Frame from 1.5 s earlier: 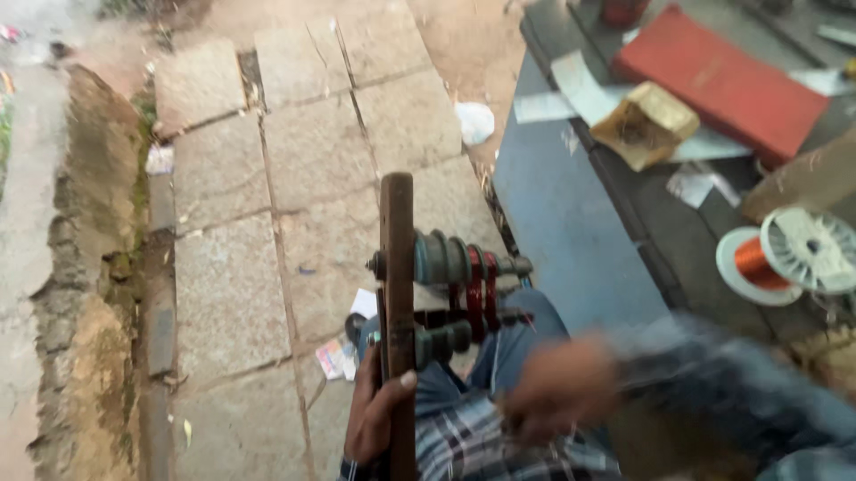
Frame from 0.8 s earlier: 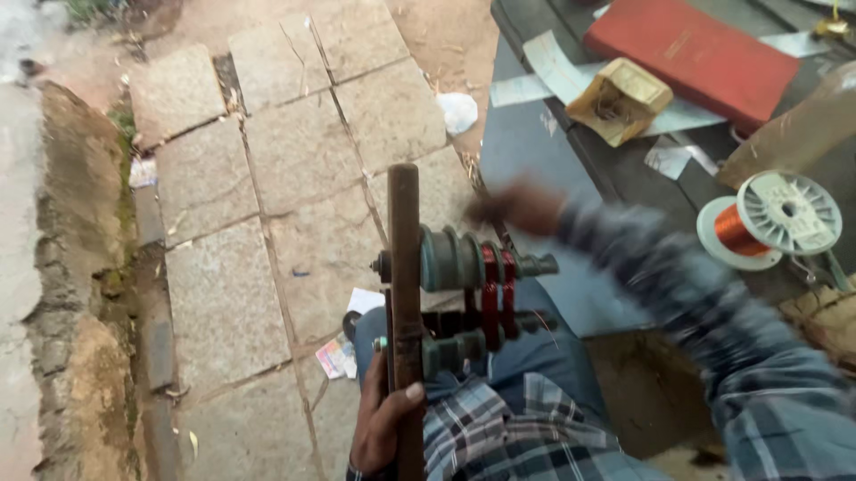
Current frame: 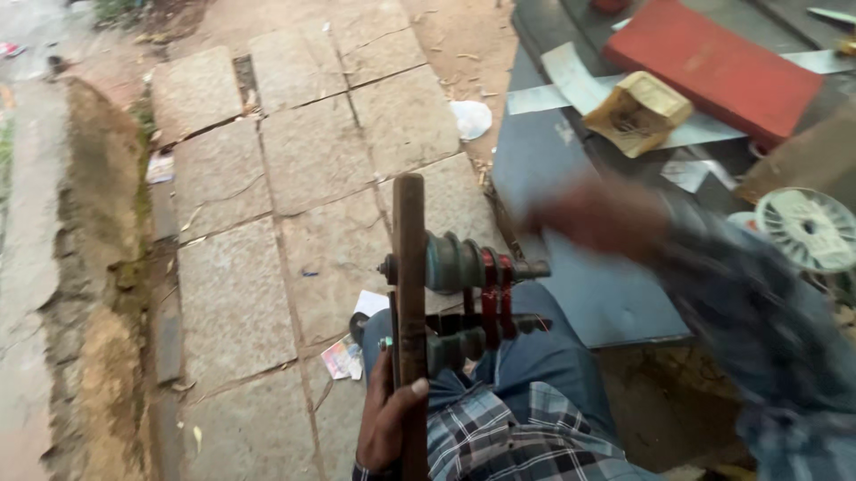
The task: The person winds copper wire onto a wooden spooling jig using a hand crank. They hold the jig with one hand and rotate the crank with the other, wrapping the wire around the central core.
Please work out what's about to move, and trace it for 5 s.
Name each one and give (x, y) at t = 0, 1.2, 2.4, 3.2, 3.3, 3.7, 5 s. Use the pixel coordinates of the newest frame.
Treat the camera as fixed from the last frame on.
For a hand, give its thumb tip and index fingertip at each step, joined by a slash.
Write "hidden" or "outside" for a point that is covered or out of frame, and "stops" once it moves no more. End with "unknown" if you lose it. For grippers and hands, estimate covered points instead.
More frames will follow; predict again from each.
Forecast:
small brown folded rag: (524, 222) (492, 417) (538, 305) (491, 419) (515, 329) (504, 426) hidden
right hand: (537, 260)/(528, 266) (502, 391)/(488, 394) (575, 303)/(552, 307) (506, 369)/(494, 368) (546, 322)/(524, 329) (508, 387)/(494, 381) (489, 249)/(483, 250)

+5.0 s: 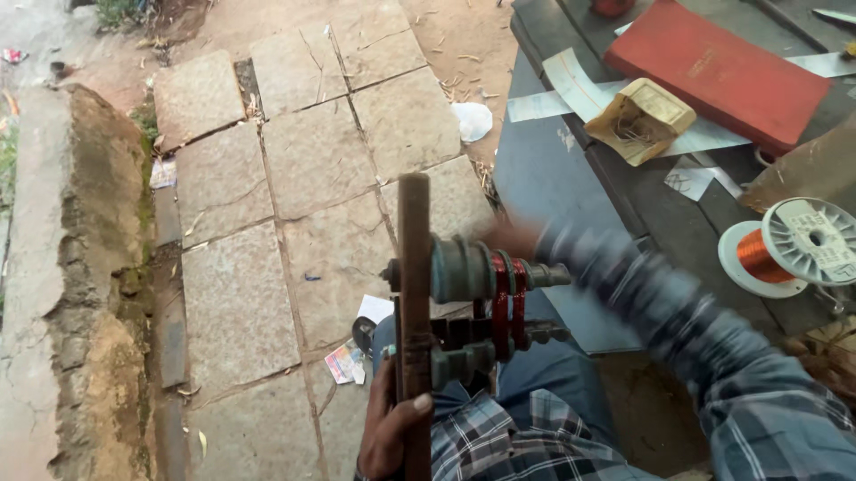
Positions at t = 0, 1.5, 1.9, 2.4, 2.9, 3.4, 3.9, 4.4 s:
wooden winding jig with stepped cones and copper coils: (432, 318) (423, 316) (409, 320) (406, 315) (404, 323) (412, 323) (404, 324) (371, 327)
small brown folded rag: hidden hidden (476, 381) (470, 370) (502, 342) (541, 308) (590, 266) (589, 298)
left hand: (417, 404)/(407, 350) (408, 390)/(408, 349) (381, 377)/(405, 356) (390, 349)/(427, 337) (376, 345)/(420, 325) (363, 338)/(412, 310) (358, 338)/(410, 311) (323, 343)/(372, 314)
right hand: (484, 262)/(478, 263) (485, 349)/(471, 343) (478, 366)/(465, 357) (471, 355)/(454, 342) (480, 367)/(464, 355) (491, 326)/(482, 326) (629, 258)/(584, 243) (607, 298)/(585, 295)

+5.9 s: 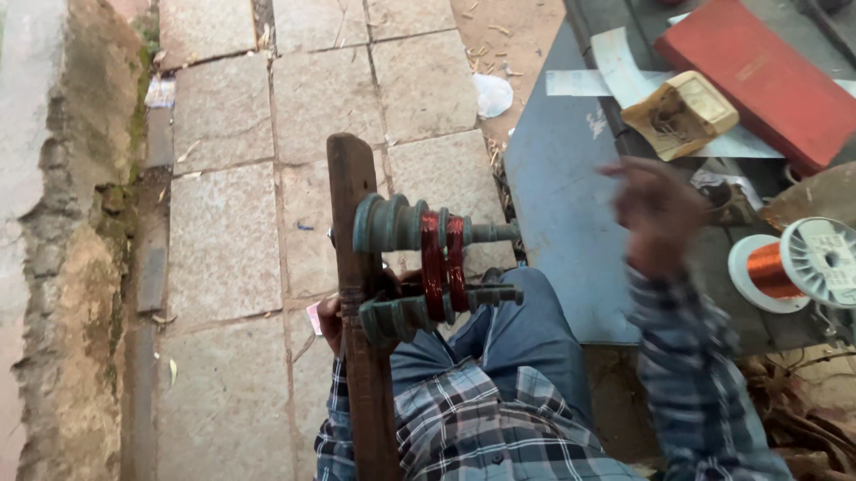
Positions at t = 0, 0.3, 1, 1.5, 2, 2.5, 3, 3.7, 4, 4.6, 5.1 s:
wooden winding jig with stepped cones and copper coils: (374, 283) (365, 281) (368, 283) (331, 285) (341, 282) (334, 286) (326, 281) (332, 283) (311, 285) (330, 280) (310, 280)
left hand: (327, 296)/(385, 272) (321, 292)/(380, 264) (323, 301)/(375, 266) (295, 306)/(340, 261) (298, 306)/(336, 255) (297, 308)/(338, 261) (289, 306)/(334, 259) (291, 308)/(331, 258) (282, 308)/(332, 260) (293, 313)/(337, 264) (292, 310)/(330, 260)
right hand: (612, 205)/(599, 208) (631, 309)/(608, 275) (554, 202)/(532, 205) (592, 357)/(591, 350) (476, 340)/(457, 322) (663, 310)/(647, 311) (524, 363)/(512, 283) (623, 229)/(614, 236) (577, 356)/(566, 327) (468, 282)/(444, 280) (613, 303)/(601, 315)

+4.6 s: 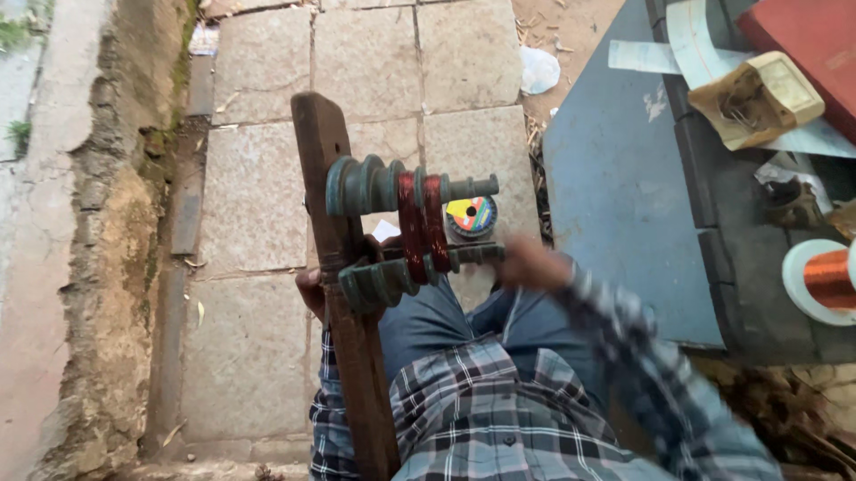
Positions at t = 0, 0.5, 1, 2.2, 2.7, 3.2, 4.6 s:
wooden winding jig with stepped cones and copper coils: (353, 249) (332, 247) (303, 268) (372, 262) (368, 255) (385, 251) (438, 279)
small brown folded rag: (794, 204) (794, 204) (794, 204) (795, 209) (712, 189) (525, 221) (483, 342)
left hand: (314, 278)/(361, 233) (313, 274)/(353, 229) (331, 256)/(376, 219) (340, 273)/(387, 244) (330, 280)/(374, 241) (342, 268)/(385, 223) (408, 301)/(427, 300)
right hand: (491, 266)/(467, 261) (642, 302)/(626, 313) (568, 288)/(565, 259) (812, 203)/(831, 206) (753, 204)/(753, 187) (520, 239)/(516, 225) (479, 335)/(478, 344)

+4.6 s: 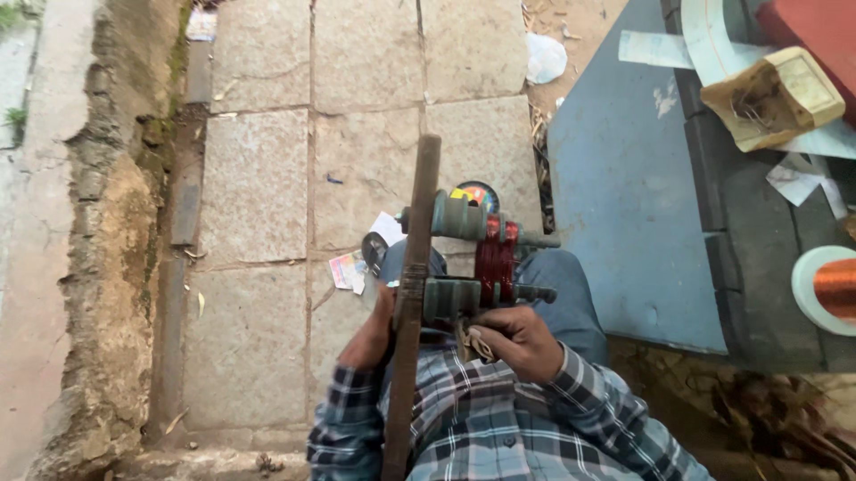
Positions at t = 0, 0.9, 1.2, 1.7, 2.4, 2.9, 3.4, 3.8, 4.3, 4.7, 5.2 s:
wooden winding jig with stepped cones and copper coils: (431, 270) (423, 240) (437, 237) (451, 245) (454, 247) (459, 241) (464, 244) (453, 233) (465, 247) (490, 259) (480, 252)
small brown folded rag: (473, 341) (459, 332) (457, 335) (603, 188) (591, 93) (589, 150) (593, 246) (473, 362) (548, 217) (629, 59) (640, 130)
left hand: (399, 294)/(419, 292) (404, 328)/(404, 265) (418, 322)/(414, 258) (445, 306)/(432, 265) (448, 313)/(425, 261) (454, 313)/(437, 261) (461, 316)/(433, 254) (450, 315)/(437, 255) (454, 331)/(444, 263) (472, 337)/(456, 269) (467, 325)/(449, 263)
right hand: (472, 329)/(470, 339) (471, 324)/(463, 323) (467, 332)/(459, 324) (636, 222)/(625, 219) (591, 137)/(575, 130) (617, 183)/(605, 178) (610, 258)/(591, 257) (500, 351)/(486, 341) (491, 276)/(488, 272) (596, 115)/(574, 99) (650, 175)/(627, 162)

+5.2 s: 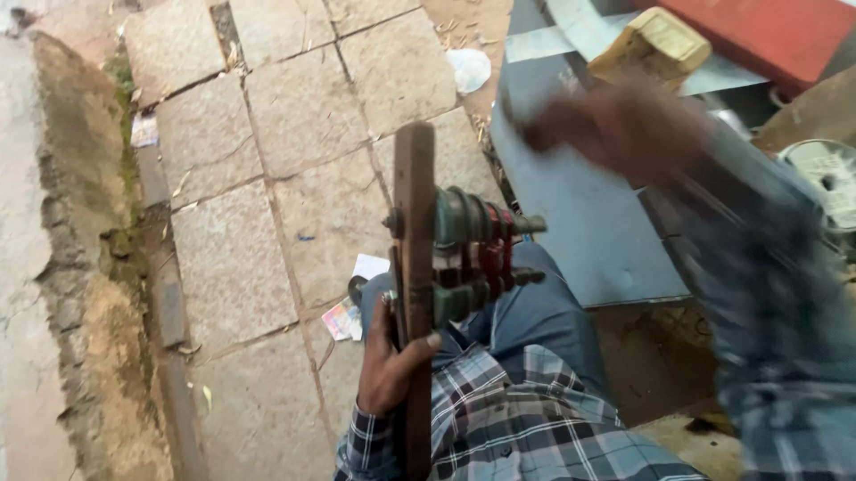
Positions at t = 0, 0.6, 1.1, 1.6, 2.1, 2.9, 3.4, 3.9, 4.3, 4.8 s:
wooden winding jig with stepped cones and copper coils: (429, 270) (435, 270) (422, 267) (415, 258) (415, 254) (439, 271) (437, 276) (434, 270) (418, 267) (420, 271)
small brown folded rag: (527, 128) (508, 106) (505, 165) (514, 256) (507, 331) (467, 161) (471, 126) (481, 118) (508, 253) (499, 268)
left hand: (432, 339)/(408, 287) (435, 339)/(419, 290) (426, 335)/(408, 290) (422, 322)/(403, 283) (425, 321)/(407, 281) (440, 346)/(420, 291) (439, 349)/(417, 295) (436, 344)/(418, 293) (423, 331)/(403, 290) (426, 338)/(414, 293)
right hand: (552, 163)/(532, 157) (527, 141)/(499, 133) (538, 188)/(516, 193) (561, 255)/(536, 259) (525, 342)/(511, 351) (474, 156)/(454, 151) (468, 115)/(452, 117) (503, 129)/(476, 134) (545, 256)/(521, 266) (545, 278)/(528, 280)

